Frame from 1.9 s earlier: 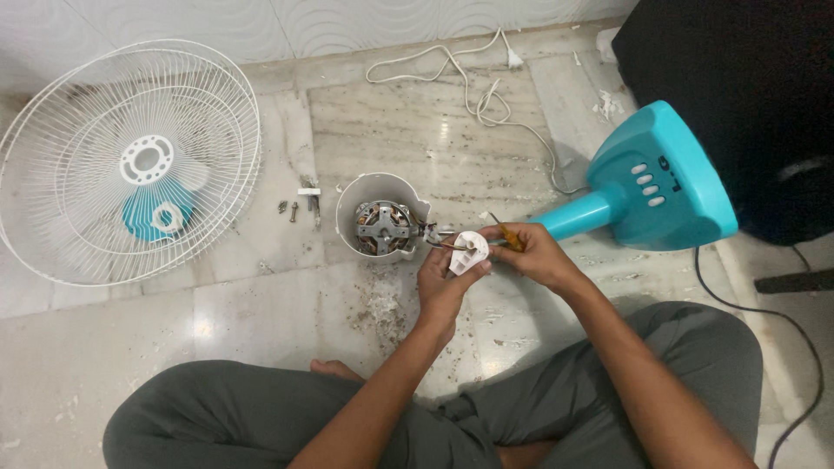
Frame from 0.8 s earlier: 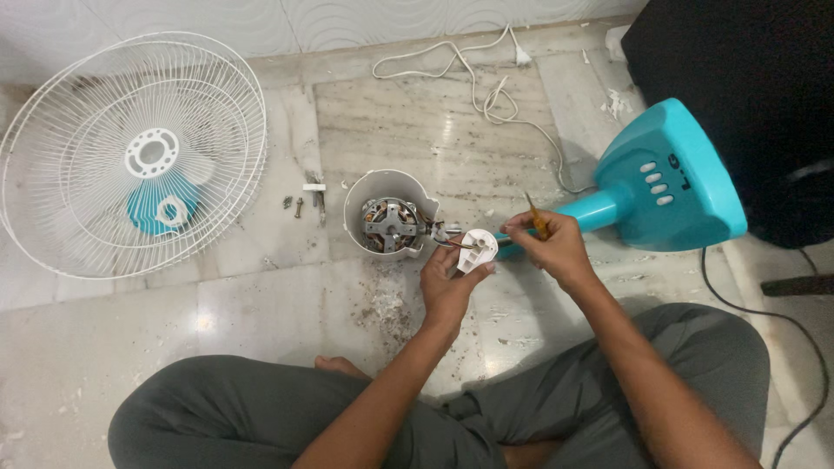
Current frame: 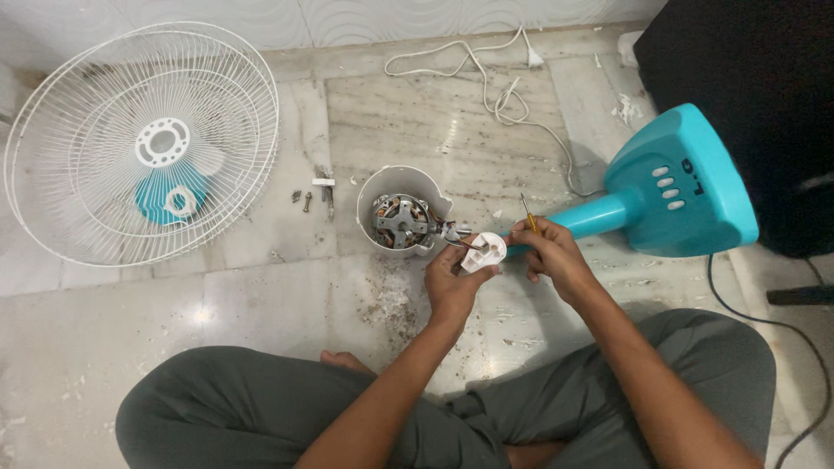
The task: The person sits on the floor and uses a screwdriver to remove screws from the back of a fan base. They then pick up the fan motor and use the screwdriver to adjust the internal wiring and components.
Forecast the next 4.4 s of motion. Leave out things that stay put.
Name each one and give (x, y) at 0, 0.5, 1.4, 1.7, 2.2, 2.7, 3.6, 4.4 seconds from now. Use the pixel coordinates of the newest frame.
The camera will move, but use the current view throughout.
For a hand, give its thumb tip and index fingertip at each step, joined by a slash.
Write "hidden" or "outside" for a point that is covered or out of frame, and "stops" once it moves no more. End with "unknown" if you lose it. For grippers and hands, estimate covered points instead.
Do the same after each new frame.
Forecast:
yellow-handled screwdriver: (532, 221) (524, 228) (502, 241) (504, 239) (501, 232) (500, 234) (514, 227) (539, 219)
left hand: (498, 271)/(480, 237) (493, 270)/(478, 239) (462, 237)/(464, 232) (462, 232)/(462, 230) (461, 229)/(460, 219) (458, 230)/(463, 223) (491, 255)/(479, 232) (484, 244)/(468, 229)
right hand: (519, 232)/(516, 234) (511, 235)/(506, 236) (490, 244)/(493, 237) (490, 244)/(493, 236) (489, 238)/(492, 234) (488, 238)/(493, 234) (501, 224)/(508, 219) (520, 215)/(525, 213)

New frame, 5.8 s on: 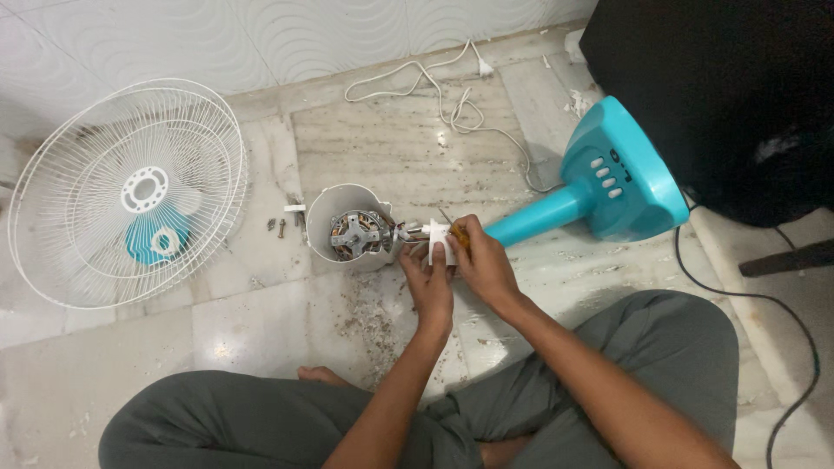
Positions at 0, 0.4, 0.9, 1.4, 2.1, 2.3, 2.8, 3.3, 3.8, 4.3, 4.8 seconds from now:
yellow-handled screwdriver: (459, 234) (454, 230) (445, 234) (445, 234) (453, 232) (450, 235) (447, 236) (447, 236) (455, 239) (476, 244) (477, 245)
left hand: (438, 246)/(418, 238) (426, 270)/(400, 262) (429, 258)/(363, 221) (423, 248)/(386, 220) (425, 260)/(400, 252) (432, 270)/(416, 272) (399, 245)/(421, 235) (408, 244)/(416, 234) (415, 248)/(417, 236) stops
right hand: (450, 238)/(459, 231) (444, 237)/(453, 227) (434, 240)/(442, 233) (438, 241)/(444, 231) (443, 237)/(451, 230) (439, 240)/(447, 231) (439, 241)/(447, 230) (439, 240)/(447, 231) (447, 243)/(455, 235) (468, 247)/(477, 240) (465, 247)/(474, 241)

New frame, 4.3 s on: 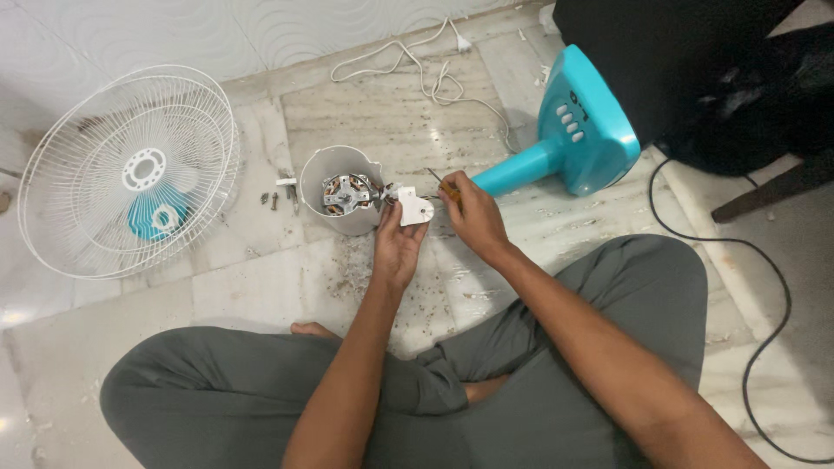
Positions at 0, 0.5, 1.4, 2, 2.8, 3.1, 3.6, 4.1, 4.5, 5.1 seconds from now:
yellow-handled screwdriver: (448, 190) (449, 191) (449, 191) (450, 189) (424, 192) (415, 192) (413, 189) (416, 186) (426, 183) (436, 179)
right hand: (441, 193)/(449, 187) (438, 193)/(447, 188) (432, 195)/(437, 190) (432, 193)/(439, 187) (418, 195)/(418, 187) (420, 196)/(416, 190) (419, 191)/(422, 190) (413, 191)/(418, 187) (413, 189)/(422, 183) (437, 191)/(445, 168)

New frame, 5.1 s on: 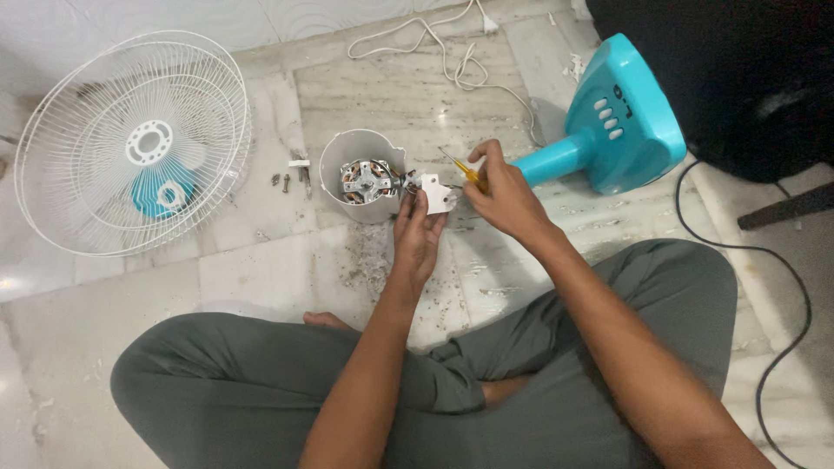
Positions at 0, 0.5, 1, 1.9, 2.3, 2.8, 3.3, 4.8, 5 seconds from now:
yellow-handled screwdriver: (467, 171) (463, 189) (459, 190) (452, 187) (453, 190) (454, 187) (457, 185) (456, 192) (454, 185)
right hand: (467, 183)/(477, 160) (464, 198)/(465, 187) (459, 199)/(460, 187) (459, 189)/(459, 174) (453, 200)/(453, 186) (445, 187)/(461, 183) (445, 184)/(465, 190) (452, 197)/(453, 188) (455, 184)/(462, 185)

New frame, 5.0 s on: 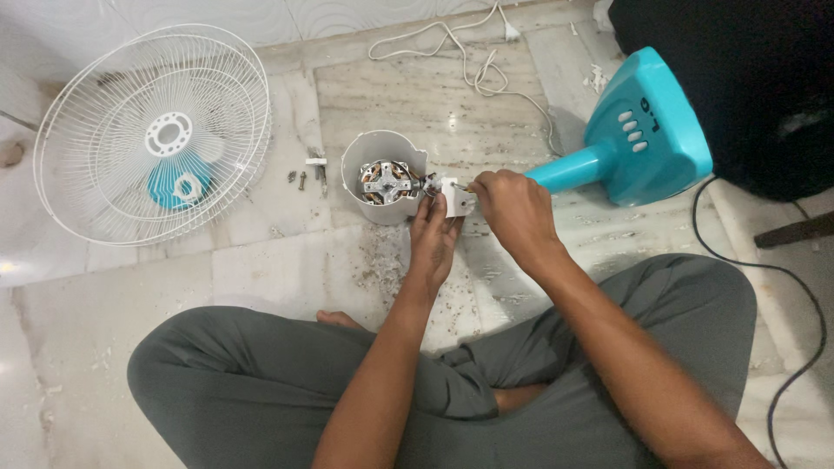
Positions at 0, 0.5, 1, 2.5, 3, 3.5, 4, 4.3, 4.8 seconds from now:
yellow-handled screwdriver: (474, 189) (481, 194) (474, 183) (512, 173) (517, 168) (515, 168) (504, 181) (491, 190) (494, 186)
white plastic fan neck joint: (456, 198) (454, 198) (453, 200) (466, 203) (470, 208) (464, 209) (458, 205) (461, 199) (464, 197)
left hand: (438, 197)/(440, 187) (437, 198)/(438, 187) (437, 197)/(435, 183) (472, 203)/(456, 184) (480, 214)/(461, 189) (476, 221)/(462, 192) (470, 215)/(457, 187) (473, 213)/(459, 182) (474, 208)/(466, 191)
right hand: (476, 188)/(483, 189) (463, 205)/(483, 191) (465, 188)/(463, 176) (490, 178)/(492, 177) (494, 178)/(496, 174) (493, 177)/(493, 172) (486, 198)/(490, 191) (482, 205)/(485, 196) (480, 198)/(486, 194)

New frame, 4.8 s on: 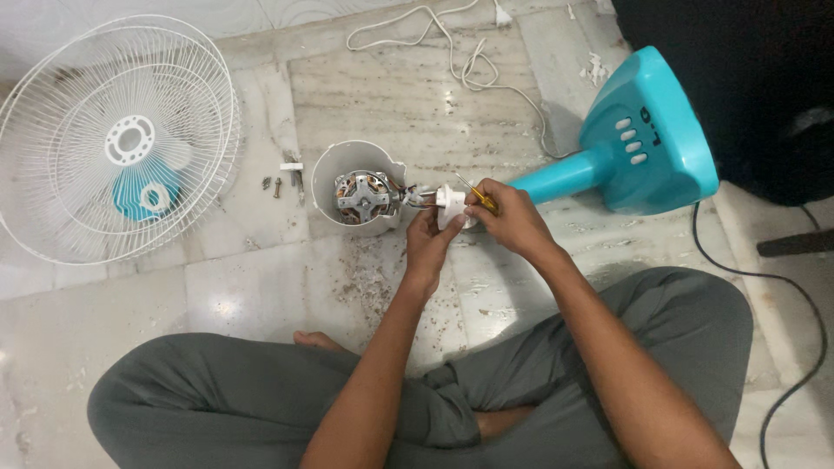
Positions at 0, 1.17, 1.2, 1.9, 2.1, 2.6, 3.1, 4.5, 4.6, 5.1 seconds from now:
yellow-handled screwdriver: (482, 197) (476, 193) (476, 193) (459, 197) (462, 196) (479, 188) (480, 189) (504, 170) (503, 169) (500, 175)
left hand: (462, 218)/(454, 198) (418, 202)/(422, 185) (418, 202)/(421, 184) (433, 206)/(426, 192) (436, 208)/(428, 193) (437, 208)/(428, 196) (437, 211)/(429, 197) (433, 203)/(423, 187) (433, 202)/(422, 187) (434, 197)/(428, 190)
right hand: (468, 210)/(474, 204) (461, 205)/(465, 198) (460, 204)/(464, 198) (446, 203)/(446, 194) (446, 201)/(447, 194) (459, 197)/(465, 189) (462, 197)/(464, 186) (484, 180)/(493, 170) stops

